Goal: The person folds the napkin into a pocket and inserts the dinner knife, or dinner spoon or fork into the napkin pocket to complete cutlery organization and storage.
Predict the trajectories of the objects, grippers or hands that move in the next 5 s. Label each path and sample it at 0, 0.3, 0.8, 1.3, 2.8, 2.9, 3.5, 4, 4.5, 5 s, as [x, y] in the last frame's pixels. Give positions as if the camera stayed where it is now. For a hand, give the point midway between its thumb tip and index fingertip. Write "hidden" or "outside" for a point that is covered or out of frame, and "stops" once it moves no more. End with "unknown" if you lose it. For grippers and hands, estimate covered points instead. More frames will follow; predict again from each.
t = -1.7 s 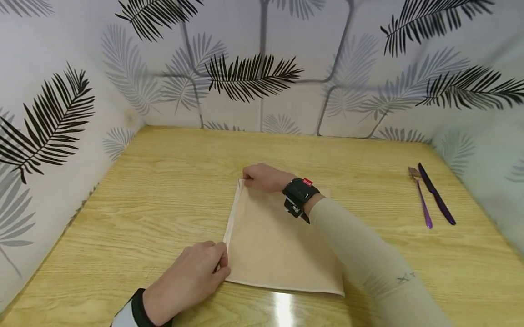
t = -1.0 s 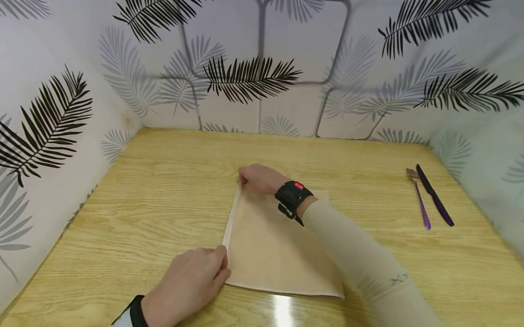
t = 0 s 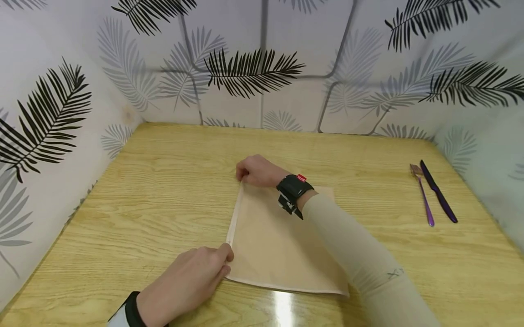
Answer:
left hand: [234, 257] [236, 263] [231, 263] [229, 266] [230, 264] [232, 265] [232, 270] [235, 263] [262, 198] [246, 194]
right hand: [244, 178] [254, 178] [290, 223] [316, 237] [330, 283] [326, 287] [337, 285] [337, 286] [340, 297] [352, 260]

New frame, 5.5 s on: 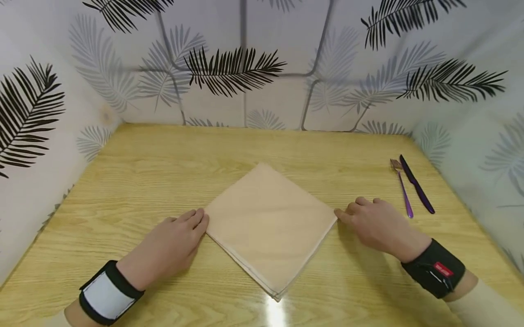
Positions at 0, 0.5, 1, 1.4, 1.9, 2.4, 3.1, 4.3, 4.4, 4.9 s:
left hand: [211, 223] [210, 248] [221, 262] [236, 259] [261, 254] [252, 256] [320, 262] [321, 260] [320, 262] [323, 255]
right hand: [339, 214] [329, 190] [324, 183] [300, 193] [301, 199] [309, 193] [301, 176] [320, 243] [329, 254] [331, 281]

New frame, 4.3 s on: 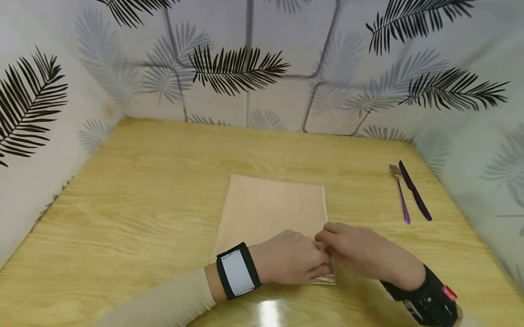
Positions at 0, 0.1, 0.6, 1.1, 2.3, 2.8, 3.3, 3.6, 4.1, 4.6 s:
left hand: [318, 261] [317, 263] [320, 257] [320, 255] [300, 222] [303, 236] [284, 215] [271, 202] [258, 193] [249, 192]
right hand: [318, 245] [327, 256] [327, 283] [323, 291] [316, 290] stops

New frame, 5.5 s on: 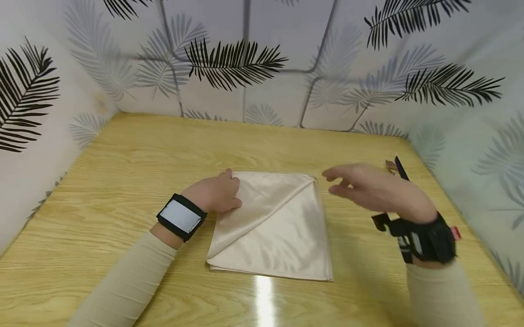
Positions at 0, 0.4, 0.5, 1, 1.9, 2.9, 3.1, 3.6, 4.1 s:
left hand: [241, 193] [239, 193] [239, 192] [236, 195] [241, 195] [231, 182] stops
right hand: [321, 186] [303, 173] [302, 174] [307, 176] [298, 179] [222, 247] [219, 252] [213, 259] [214, 255]

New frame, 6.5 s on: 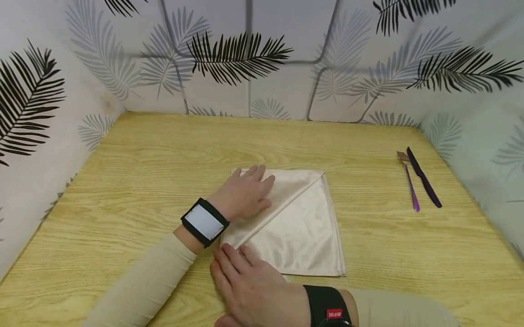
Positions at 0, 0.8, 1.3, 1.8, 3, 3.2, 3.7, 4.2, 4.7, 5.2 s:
left hand: [271, 186] [270, 191] [270, 192] [263, 192] [255, 202] [254, 204] [253, 207] [277, 199] [284, 222] [277, 238]
right hand: [218, 280] [285, 189] [290, 183] [287, 181] [292, 183] [291, 183] [292, 182] [285, 187] [285, 185] [289, 181]

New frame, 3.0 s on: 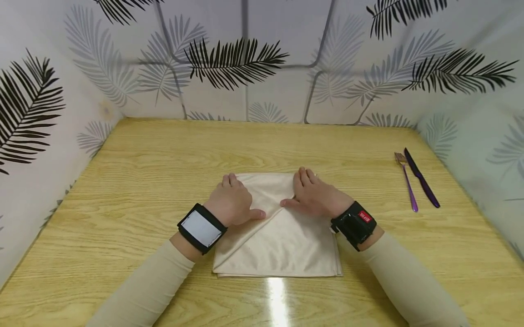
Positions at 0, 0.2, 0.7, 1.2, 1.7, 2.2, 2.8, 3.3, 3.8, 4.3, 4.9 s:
left hand: [254, 204] [253, 207] [252, 210] [275, 202] [282, 224] [276, 241] [261, 275] [239, 275] [295, 266] [333, 270] [342, 264]
right hand: [290, 185] [289, 186] [290, 185] [283, 189] [283, 187] [288, 184] [296, 177] [297, 177] [305, 186] [314, 175] [315, 175]

